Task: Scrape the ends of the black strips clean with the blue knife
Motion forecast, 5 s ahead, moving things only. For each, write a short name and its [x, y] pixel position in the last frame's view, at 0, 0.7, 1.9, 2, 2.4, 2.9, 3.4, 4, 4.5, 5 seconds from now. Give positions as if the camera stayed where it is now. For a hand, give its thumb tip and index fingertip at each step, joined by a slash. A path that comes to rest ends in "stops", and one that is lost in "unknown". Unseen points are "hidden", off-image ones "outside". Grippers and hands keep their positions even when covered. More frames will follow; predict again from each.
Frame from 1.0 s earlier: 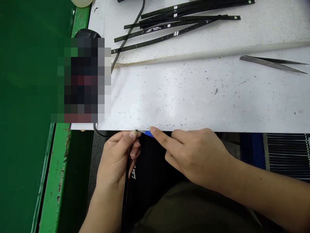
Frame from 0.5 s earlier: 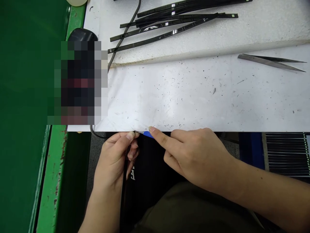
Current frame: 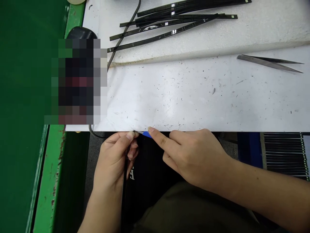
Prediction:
blue utility knife: [148, 135] [155, 133] [149, 135] [149, 134] [147, 135] [149, 135] [148, 137] [149, 135] [162, 133] [144, 150]
long black strip: [124, 183] [109, 189] [117, 184] [117, 183] [118, 182] [119, 182] [118, 185] [116, 190] [105, 197] [111, 218]
left hand: [137, 132]/[137, 136] [129, 133]/[135, 136] [136, 132]/[138, 136] [135, 132]/[138, 136] [135, 132]/[137, 137] [135, 133]/[137, 136] [136, 132]/[137, 137] [137, 133]/[138, 136] [127, 137]/[134, 142] [139, 143]/[138, 148]
right hand: [171, 148]/[150, 130] [171, 144]/[152, 122] [166, 146]/[149, 129] [167, 147]/[149, 129] [171, 148]/[150, 131] [169, 147]/[150, 130] [171, 150]/[150, 131] [167, 149]/[150, 130] [167, 149]/[151, 123] [157, 182]/[126, 182]

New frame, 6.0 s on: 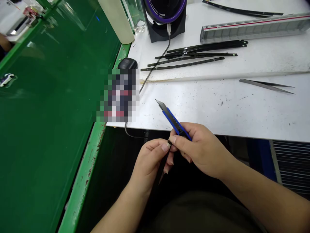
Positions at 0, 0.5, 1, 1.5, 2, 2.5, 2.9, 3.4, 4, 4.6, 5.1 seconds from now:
blue utility knife: [174, 122] [166, 131] [162, 131] [160, 130] [160, 130] [161, 130] [161, 130] [160, 130] [161, 130] [161, 131] [175, 135]
long black strip: [155, 186] [135, 177] [138, 171] [139, 169] stops
left hand: [170, 143]/[172, 160] [152, 131]/[156, 134] [156, 130]/[158, 132] [156, 129]/[157, 134] [156, 129]/[157, 134] [156, 129]/[155, 136] stops
right hand: [172, 138]/[172, 142] [183, 143]/[166, 125] [180, 142]/[161, 126] [179, 145]/[161, 128] [179, 143]/[161, 127] [179, 143]/[162, 126] [178, 142]/[161, 126] [178, 144]/[161, 127] [179, 143]/[162, 126] [178, 144]/[161, 127] [180, 143]/[162, 129]

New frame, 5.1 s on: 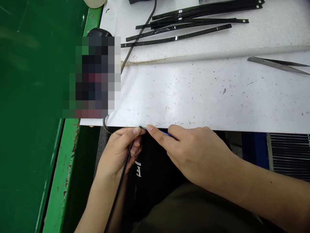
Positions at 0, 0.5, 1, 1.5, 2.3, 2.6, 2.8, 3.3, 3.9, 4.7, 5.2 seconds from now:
blue utility knife: [166, 134] [150, 130] [165, 138] [151, 132] [167, 136] [166, 138] [166, 140] [162, 136] [160, 137] [166, 124] [171, 120]
long black strip: [121, 179] [120, 178] [118, 181] [113, 193] [117, 187] [117, 188] [117, 189] [108, 194] [109, 208] [122, 229] [128, 201]
left hand: [142, 129]/[143, 135] [142, 127]/[145, 132] [139, 128]/[143, 133] [140, 129]/[143, 131] [141, 129]/[143, 132] [141, 129]/[142, 133] [140, 128]/[140, 135] [135, 131]/[142, 133] [143, 139]/[149, 146] [166, 152]/[159, 155] [153, 142]/[161, 145]
right hand: [172, 144]/[149, 127] [173, 146]/[151, 126] [174, 148]/[151, 128] [170, 146]/[152, 125] [169, 148]/[150, 127] [169, 148]/[150, 128] [172, 150]/[149, 129] [167, 145]/[152, 124] [166, 160]/[139, 147] [163, 144]/[170, 154] [168, 134]/[166, 138]

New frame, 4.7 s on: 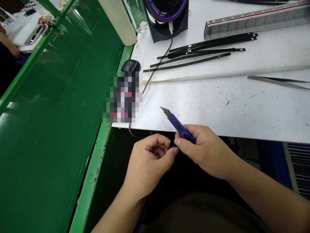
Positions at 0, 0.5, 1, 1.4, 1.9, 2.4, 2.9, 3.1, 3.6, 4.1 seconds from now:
blue utility knife: [179, 126] [183, 124] [173, 132] [172, 132] [172, 132] [170, 132] [171, 132] [171, 132] [231, 112] [221, 93]
long black strip: [148, 197] [151, 181] [139, 177] [140, 175] [143, 175] [147, 175] [147, 175] [147, 176] [133, 182] [168, 157]
left hand: [178, 149]/[173, 151] [169, 140]/[175, 144] [161, 132]/[164, 135] [161, 132]/[163, 135] [162, 131]/[164, 134] [162, 130]/[165, 133] [161, 130]/[165, 134] [162, 131]/[165, 134] [149, 133]/[158, 138] [199, 117]/[202, 125]
right hand: [177, 141]/[182, 149] [181, 134]/[179, 138] [187, 142]/[171, 126] [185, 143]/[171, 127] [186, 143]/[171, 126] [184, 146]/[171, 128] [185, 145]/[171, 128] [184, 148]/[171, 128] [235, 122]/[224, 99] [238, 107]/[220, 89]

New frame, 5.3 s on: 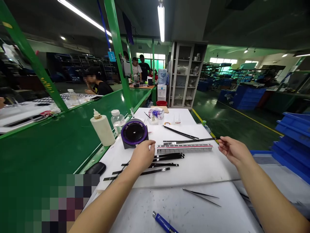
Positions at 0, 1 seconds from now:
left hand: [156, 144]/[157, 143] [163, 146]/[162, 147]
right hand: [220, 137]/[220, 139] [209, 137]/[208, 140]

